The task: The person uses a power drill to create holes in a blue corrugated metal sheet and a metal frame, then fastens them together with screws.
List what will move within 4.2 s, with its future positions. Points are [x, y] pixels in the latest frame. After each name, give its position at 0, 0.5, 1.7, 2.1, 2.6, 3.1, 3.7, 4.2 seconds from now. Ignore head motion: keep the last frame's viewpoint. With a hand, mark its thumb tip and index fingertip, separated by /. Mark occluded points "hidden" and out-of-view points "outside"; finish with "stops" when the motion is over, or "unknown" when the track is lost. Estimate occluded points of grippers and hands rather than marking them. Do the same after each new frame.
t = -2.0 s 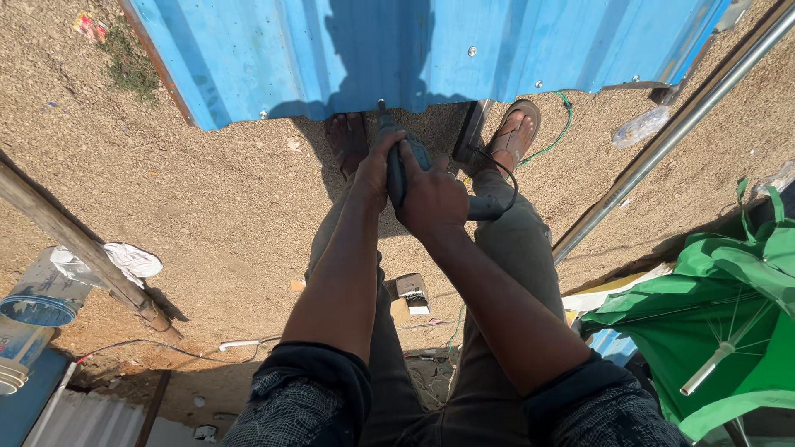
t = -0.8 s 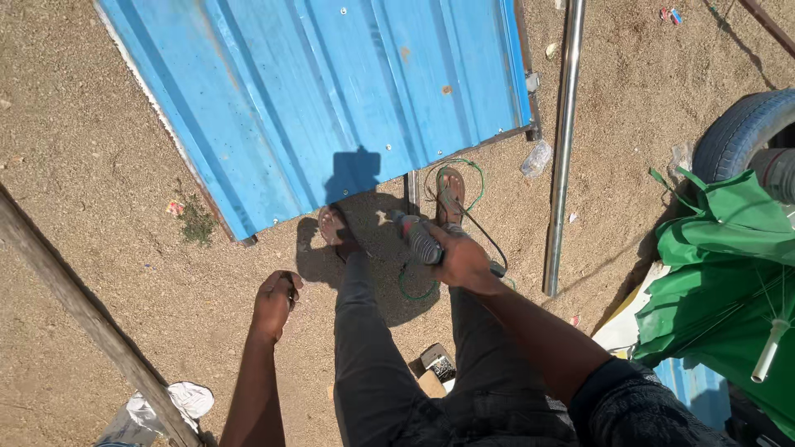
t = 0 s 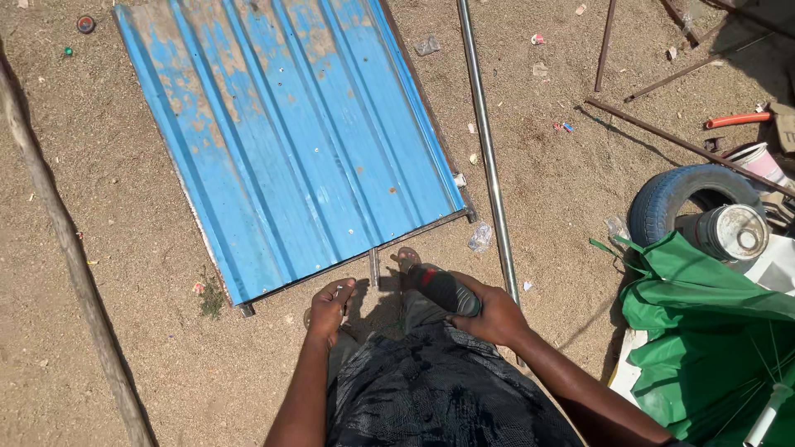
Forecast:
grey power drill with red label: [442, 288] [357, 351] outside [191, 427] outside outside outside outside
handful of metal screws: [340, 298] [289, 346] [213, 429] [179, 413] [103, 427] outside [33, 430] [53, 404]
thin green electrical wire: hidden hidden [269, 361] [247, 337] [218, 386] [132, 408] [187, 394] [216, 399]
left hand: [349, 284]/[352, 283] [278, 332]/[287, 324] [191, 413]/[202, 408] [162, 398]/[173, 394] [96, 406]/[108, 400] [5, 432]/[27, 423] [36, 404]/[50, 404] [61, 378]/[76, 386]
right hand: [450, 326]/[450, 271] [385, 390]/[361, 331] outside/[230, 426] outside/[184, 403] outside/[87, 432] outside outside outside

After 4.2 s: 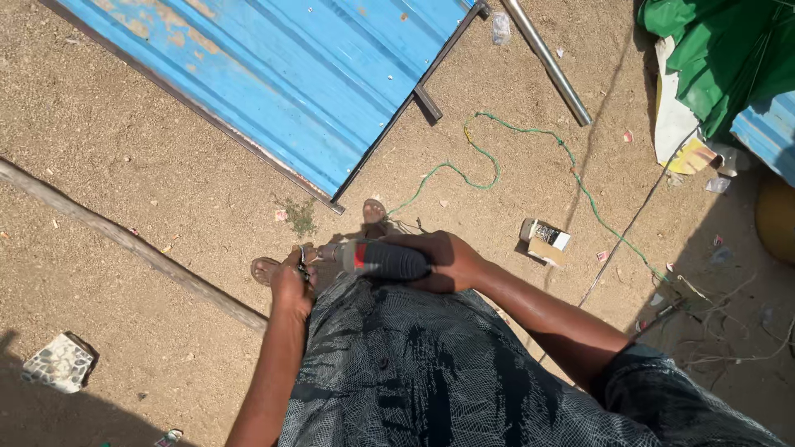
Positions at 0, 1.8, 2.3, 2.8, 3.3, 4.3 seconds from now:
grey power drill with red label: [385, 260] outside outside outside outside outside
thin green electrical wire: [484, 118] outside outside outside outside outside
left hand: [294, 246]/[309, 248] outside outside outside outside outside
right hand: [393, 290]/[379, 242] outside outside outside outside outside

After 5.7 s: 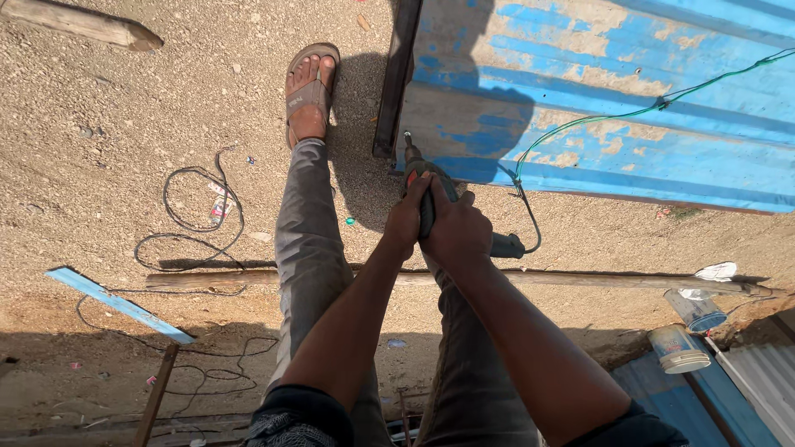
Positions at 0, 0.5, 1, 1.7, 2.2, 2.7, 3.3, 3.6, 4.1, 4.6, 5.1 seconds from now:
grey power drill with red label: [426, 192] [428, 187] [434, 187] [436, 189] [435, 184] [429, 182] [428, 167] [422, 171] [419, 174] [421, 171] [420, 178]
handful of metal screws: hidden hidden hidden hidden hidden hidden hidden hidden [326, 145] [305, 85] [332, 13]
thin green electrical wire: [652, 107] [648, 107] [645, 105] [644, 105] [650, 104] [658, 104] [653, 95] [654, 100] [653, 100] [663, 95] [657, 91]
silver screw with washer: [406, 134] [416, 137] [417, 133] [414, 134] [421, 131] [424, 132] [413, 130] hidden hidden hidden hidden
left hand: [421, 178]/[435, 184] [419, 177]/[437, 180] [415, 172]/[439, 177] [415, 179]/[441, 179] [411, 179]/[448, 184] [403, 177]/[448, 179] [421, 172]/[429, 160] [396, 163]/[392, 191] [337, 151]/[340, 139] [302, 47]/[325, 68] outside
right hand: [421, 227]/[437, 173] [426, 231]/[434, 171] [433, 212]/[429, 169] [442, 212]/[431, 172] [437, 206]/[428, 174] [426, 203]/[421, 169] [409, 187]/[410, 159] [418, 214]/[422, 152] [402, 221]/[435, 156] [418, 211]/[440, 151] [419, 218]/[435, 166]

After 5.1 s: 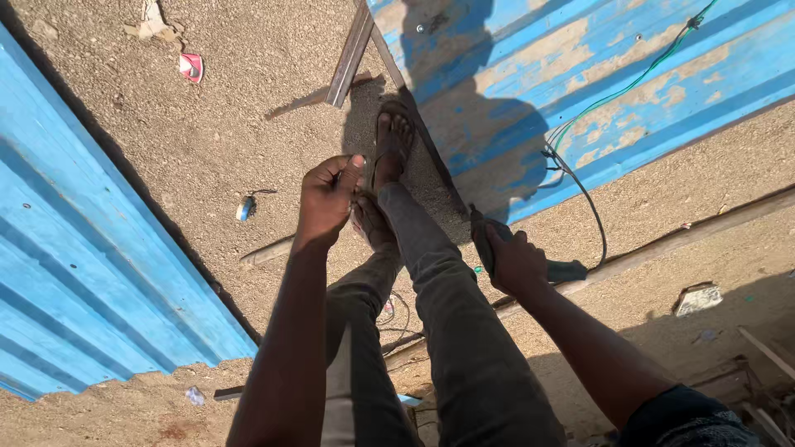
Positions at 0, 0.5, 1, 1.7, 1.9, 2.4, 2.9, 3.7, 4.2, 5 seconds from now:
grey power drill with red label: [488, 242] [507, 272] [457, 247] [452, 258] [457, 266] [458, 274] [455, 232] [460, 184] [455, 177] [462, 169]
handful of metal screws: [377, 219] [369, 181] [360, 136] [347, 146] [352, 154] [364, 175] hidden hidden hidden hidden
thin green electrical wire: [640, 77] [625, 120] [534, 67] [537, 77] [537, 82] [547, 96] [527, 85] [506, 94] [494, 70] [508, 44]
silver screw with washer: hidden hidden hidden hidden [364, 151] [371, 149] [415, 146] [438, 130] [427, 128] [428, 127]
left hand: [363, 162]/[369, 166] [345, 119]/[344, 120] [367, 114]/[379, 125] [373, 150]/[375, 145] [364, 157]/[369, 152] [372, 153]/[387, 157] [397, 157]/[402, 184] [476, 205]/[455, 216] [477, 172]/[478, 210] [461, 157]/[482, 170]
right hand: [502, 270]/[494, 228] [505, 291]/[519, 254] [443, 290]/[483, 228] [441, 303]/[475, 239] [449, 314]/[478, 247] [450, 319]/[480, 256] [444, 271]/[474, 216] [455, 215]/[476, 173] [443, 206]/[467, 158] [458, 204]/[466, 148]

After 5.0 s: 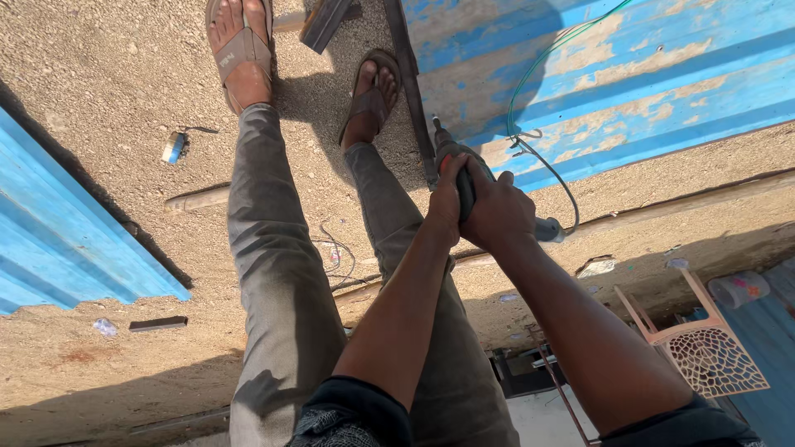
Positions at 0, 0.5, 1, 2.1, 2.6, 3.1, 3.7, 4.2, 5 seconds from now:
thin green electrical wire: [553, 47] [553, 49] [545, 73] [543, 87] [548, 82] [548, 77] [546, 61] [548, 56] [554, 52]
left hand: [460, 156]/[475, 167] [458, 154]/[477, 157] [452, 160]/[465, 162] [446, 165]/[476, 166] [450, 157]/[470, 158] [444, 155]/[474, 158] [442, 155]/[470, 156] [372, 116]/[385, 117] [332, 46]/[330, 59]
right hand: [453, 217]/[472, 153] [470, 202]/[473, 148] [471, 200]/[468, 158] [468, 191]/[463, 158] [467, 194]/[464, 157] [464, 186]/[458, 156] [465, 184]/[459, 150] [457, 207]/[469, 140] [450, 202]/[473, 145]

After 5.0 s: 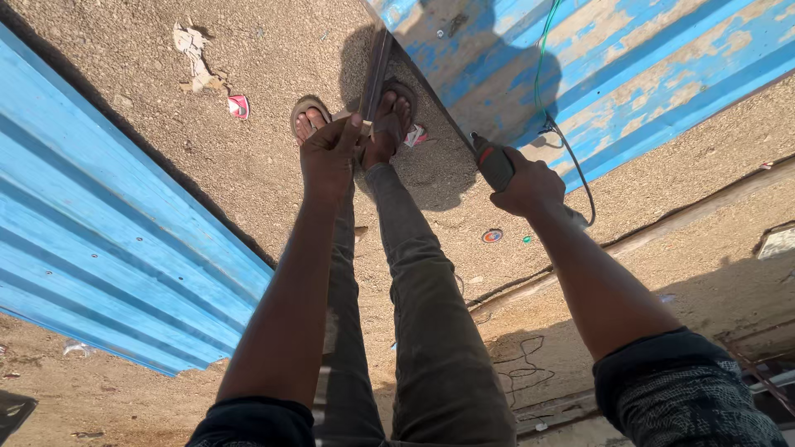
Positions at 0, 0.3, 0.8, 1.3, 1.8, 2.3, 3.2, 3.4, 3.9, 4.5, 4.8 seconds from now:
grey power drill with red label: [493, 165] [486, 174] [468, 180] [302, 98] [295, 93] [327, 119] outside outside outside stops
handful of metal screws: hidden hidden hidden [247, 28] [232, 26] [241, 52] hidden hidden hidden hidden hidden
thin green electrical wire: [544, 50] [548, 60] [541, 15] outside outside outside outside outside outside outside outside
silver screw with washer: hidden hidden hidden hidden outside [242, 19] outside outside outside outside outside
left hand: [356, 120]/[361, 128] [361, 112]/[360, 118] [348, 67]/[348, 75] outside outside outside/[244, 17] [356, 3]/[373, 39] outside/[373, 31] outside/[358, 4] outside/[377, 29] outside/[368, 30]
right hand: [494, 200]/[504, 148] [480, 209]/[501, 155] [453, 232]/[496, 159] [290, 166]/[330, 60] [281, 160]/[319, 56] [313, 176]/[345, 97] [351, 34]/outside [353, 35]/outside [334, 18]/outside [337, 29]/outside [330, 31]/outside

